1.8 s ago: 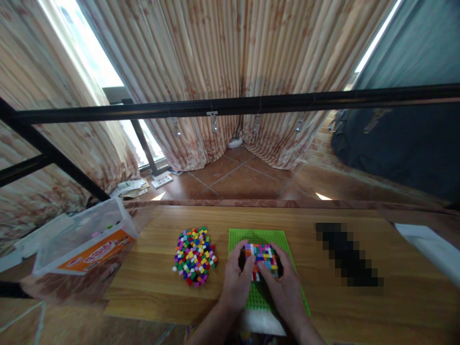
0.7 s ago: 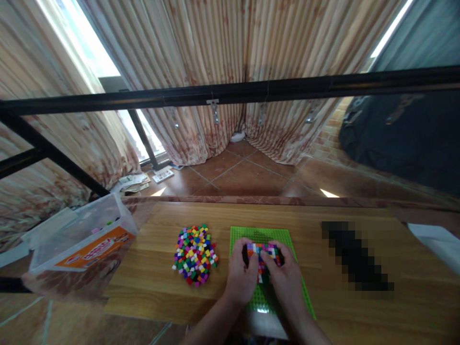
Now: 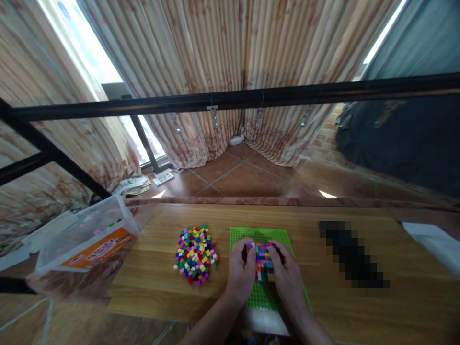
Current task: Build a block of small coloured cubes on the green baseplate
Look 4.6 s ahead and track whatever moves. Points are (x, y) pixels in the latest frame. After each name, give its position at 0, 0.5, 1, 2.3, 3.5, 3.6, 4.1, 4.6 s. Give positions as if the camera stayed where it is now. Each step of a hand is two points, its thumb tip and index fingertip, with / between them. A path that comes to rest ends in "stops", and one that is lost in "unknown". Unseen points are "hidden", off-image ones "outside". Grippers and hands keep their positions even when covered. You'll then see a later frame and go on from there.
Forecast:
left hand: (252, 248)/(254, 243) (248, 248)/(247, 241) (211, 266)/(217, 261) (263, 273)/(271, 273) (260, 275)/(268, 270) (260, 275)/(267, 268) (258, 263)/(260, 260) (258, 264)/(261, 260)
right hand: (271, 247)/(267, 243) (272, 250)/(268, 243) (273, 251)/(268, 242) (279, 252)/(271, 243) (276, 252)/(270, 243) stops

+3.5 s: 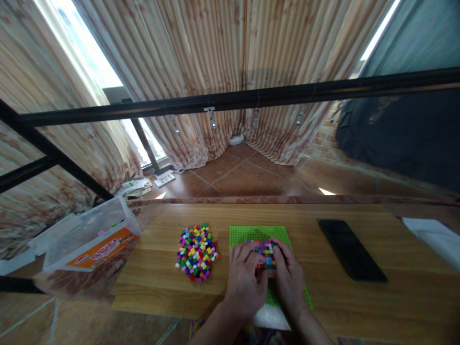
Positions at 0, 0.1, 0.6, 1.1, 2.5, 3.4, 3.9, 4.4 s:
left hand: (261, 272)/(267, 266) (260, 271)/(267, 264) (258, 260)/(260, 256) (258, 261)/(261, 257) (257, 265)/(262, 256) (257, 264)/(261, 256) (253, 263)/(262, 256) (252, 264)/(261, 256)

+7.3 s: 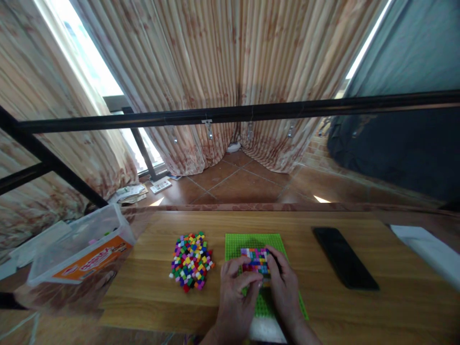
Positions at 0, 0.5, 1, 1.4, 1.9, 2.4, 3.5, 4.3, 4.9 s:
left hand: (257, 278)/(265, 279) (259, 274)/(269, 276) (258, 275)/(263, 273) (259, 274)/(267, 277) (257, 284)/(269, 280) (261, 288)/(269, 279) (260, 289)/(241, 251) stops
right hand: (270, 258)/(265, 248) (270, 258)/(265, 248) (269, 259)/(266, 249) (269, 259)/(266, 249) (269, 259)/(265, 249) (269, 259)/(266, 249) (268, 273)/(270, 247) (269, 276)/(264, 252) (264, 267)/(265, 252)

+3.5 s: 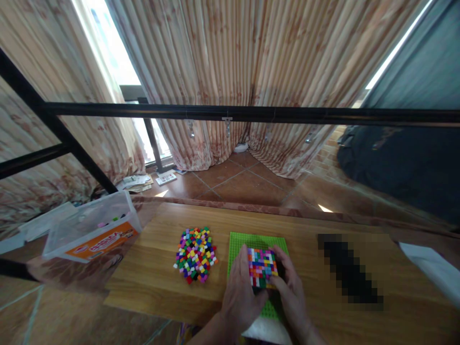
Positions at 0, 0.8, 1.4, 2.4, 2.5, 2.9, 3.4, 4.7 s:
left hand: (261, 289)/(245, 249) (259, 291)/(246, 251) (260, 291)/(246, 250) (200, 243)/(203, 242) (199, 244)/(202, 244) (199, 244)/(203, 242) (255, 275)/(266, 274) (274, 276)/(281, 280)
right hand: (271, 274)/(274, 249) (272, 277)/(268, 253) (268, 268)/(269, 253) (270, 267)/(269, 254) (270, 267)/(269, 254) (269, 266)/(268, 253) (277, 263)/(269, 254) (277, 264)/(270, 254)

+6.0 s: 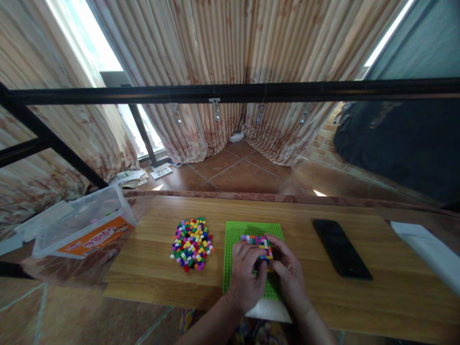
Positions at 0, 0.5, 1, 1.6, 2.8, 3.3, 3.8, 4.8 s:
small red cube: (186, 269) (186, 269) (186, 269) (186, 269) (186, 269) (185, 266) (246, 269) (271, 264)
left hand: (264, 261)/(269, 258) (259, 262)/(262, 253) (249, 264)/(241, 241) (258, 271)/(241, 240) (249, 253)/(242, 242) unknown
right hand: (271, 262)/(267, 239) (274, 254)/(268, 238) (265, 253)/(267, 237) (259, 251)/(267, 234) (199, 268)/(195, 269) (189, 270)/(188, 274) (247, 273)/(242, 268) (271, 265)/(273, 265)

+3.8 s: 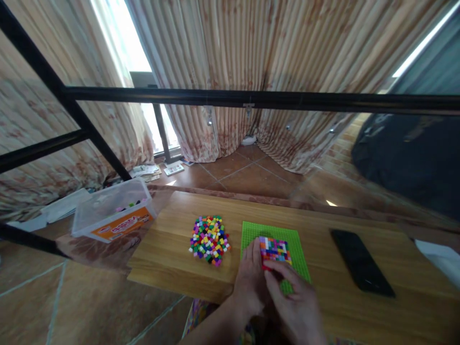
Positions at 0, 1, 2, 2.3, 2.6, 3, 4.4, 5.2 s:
small red cube: (267, 268) (289, 267) (289, 256) (289, 255) (290, 257) hidden hidden hidden
right hand: (268, 272)/(261, 267) (289, 267)/(290, 269) (288, 258)/(287, 258) (288, 258)/(287, 257) (290, 258)/(286, 260) (290, 255)/(284, 259) (290, 256)/(283, 258) (295, 264)/(286, 259)

